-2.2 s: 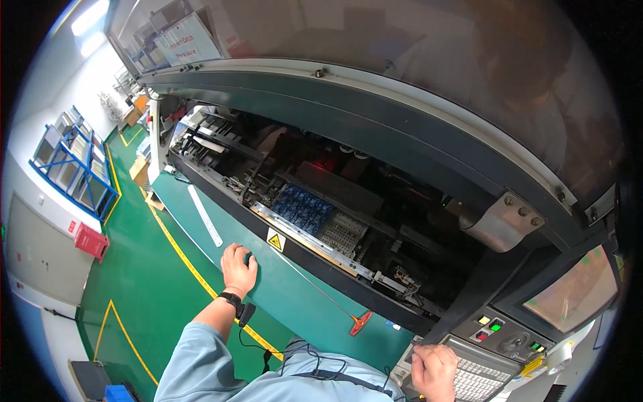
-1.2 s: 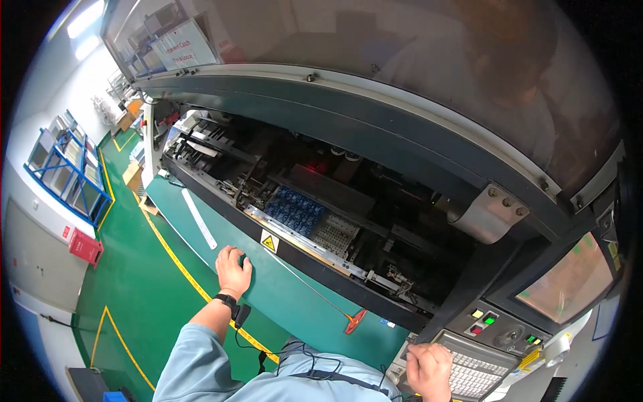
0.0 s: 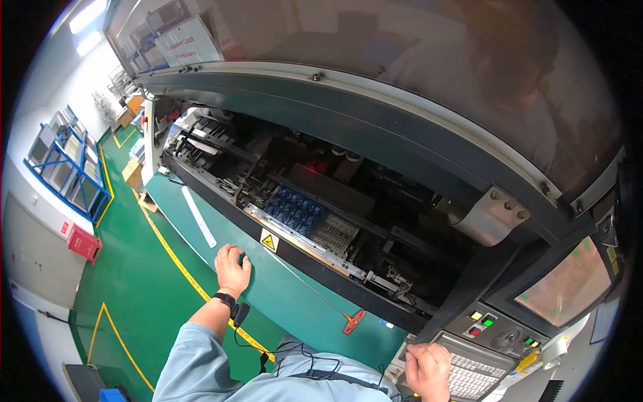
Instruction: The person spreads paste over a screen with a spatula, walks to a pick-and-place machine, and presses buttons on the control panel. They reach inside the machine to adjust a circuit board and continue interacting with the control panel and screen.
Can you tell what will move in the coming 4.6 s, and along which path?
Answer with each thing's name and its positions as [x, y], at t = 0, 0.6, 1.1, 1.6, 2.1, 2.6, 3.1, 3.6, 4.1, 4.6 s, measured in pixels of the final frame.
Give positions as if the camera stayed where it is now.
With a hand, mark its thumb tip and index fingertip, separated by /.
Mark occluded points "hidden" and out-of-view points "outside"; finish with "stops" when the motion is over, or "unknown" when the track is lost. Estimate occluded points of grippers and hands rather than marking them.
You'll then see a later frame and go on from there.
blue circuit board: [294, 210] [294, 210] [294, 210] [311, 217] [293, 210] stops
left hand: [246, 259]/[240, 252] [247, 259]/[242, 252] [252, 266]/[247, 258] [245, 276]/[243, 267] [243, 277]/[241, 268] [243, 266]/[243, 257] [256, 258]/[250, 252] [253, 258]/[248, 255] [252, 258]/[247, 255] [260, 266]/[255, 262]
right hand: [410, 354]/[412, 348] [384, 360]/[383, 349] [327, 264]/[330, 255] [332, 242]/[335, 243] [314, 235]/[320, 232] [399, 357]/[415, 329] [541, 334]/[558, 321] [548, 318]/[565, 304] [530, 347]/[548, 332] [504, 351]/[522, 332]

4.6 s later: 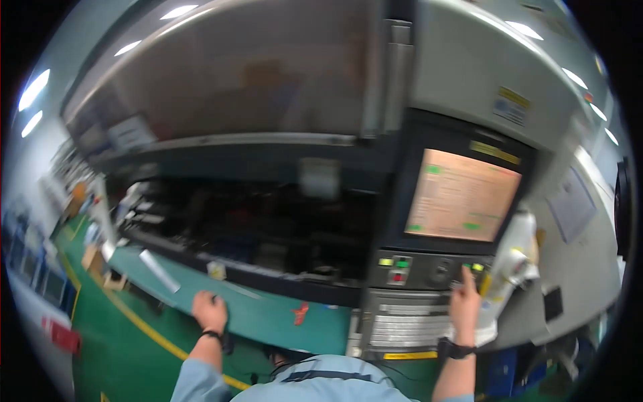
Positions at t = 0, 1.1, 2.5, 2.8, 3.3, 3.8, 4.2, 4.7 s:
left hand: [217, 300]/[213, 297] [229, 312]/[223, 303] [217, 314]/[216, 308] [217, 315]/[217, 308] [218, 315]/[217, 308] [220, 315]/[219, 309] [214, 310]/[214, 302] [212, 293]/[207, 290]
right hand: [458, 291]/[465, 267] [432, 282]/[440, 263] [260, 263]/[271, 259] [258, 263]/[270, 260] [256, 263]/[268, 259] [280, 274]/[288, 261] [307, 298]/[315, 281] [411, 316]/[418, 300]

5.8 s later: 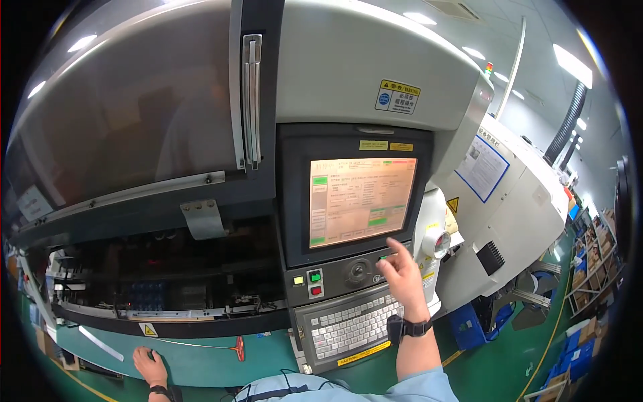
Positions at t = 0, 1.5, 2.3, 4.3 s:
right hand: [381, 262]/[388, 241] [398, 266]/[402, 244] [291, 321]/[287, 309] [187, 370]/[188, 370]

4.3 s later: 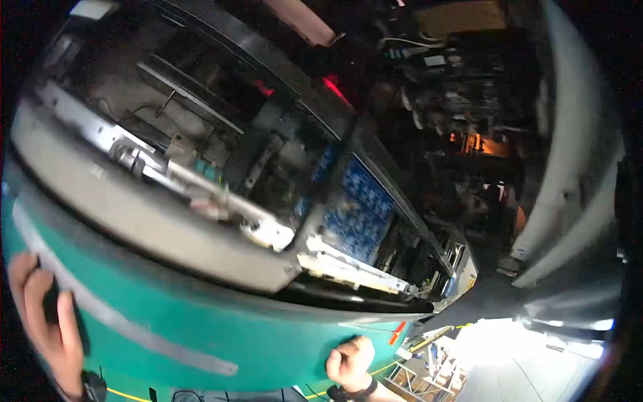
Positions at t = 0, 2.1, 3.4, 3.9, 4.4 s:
right hand: [330, 348]/[335, 350] [459, 313]/[460, 311] [466, 315]/[469, 315] [492, 311]/[498, 308] [492, 317]/[501, 312]

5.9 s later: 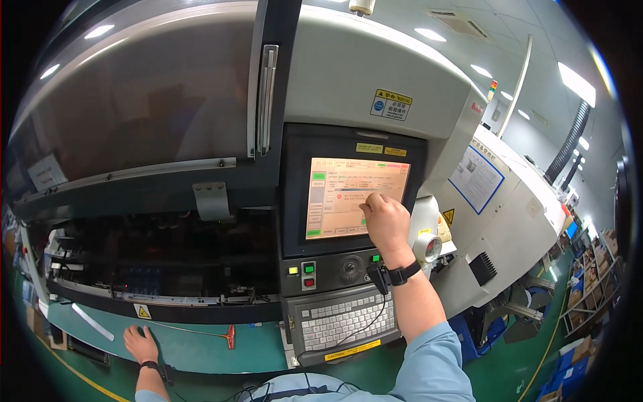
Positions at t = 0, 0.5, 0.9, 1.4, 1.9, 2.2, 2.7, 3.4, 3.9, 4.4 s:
left hand: [143, 329]/[135, 329] [143, 330]/[136, 329] [142, 330]/[135, 329] [150, 329]/[142, 330] [150, 333]/[140, 331] [152, 334]/[141, 331] [149, 351]/[144, 341] [141, 346]/[134, 333] [138, 334]/[127, 325] [137, 336]/[127, 328]
right hand: [364, 205]/[372, 207] [375, 213]/[383, 215] [391, 243]/[399, 246] [383, 264]/[389, 267] [208, 394]/[177, 393] [141, 383]/[120, 375] [211, 369]/[213, 362] [236, 344]/[238, 332] [357, 291]/[362, 283] [400, 258]/[406, 248]

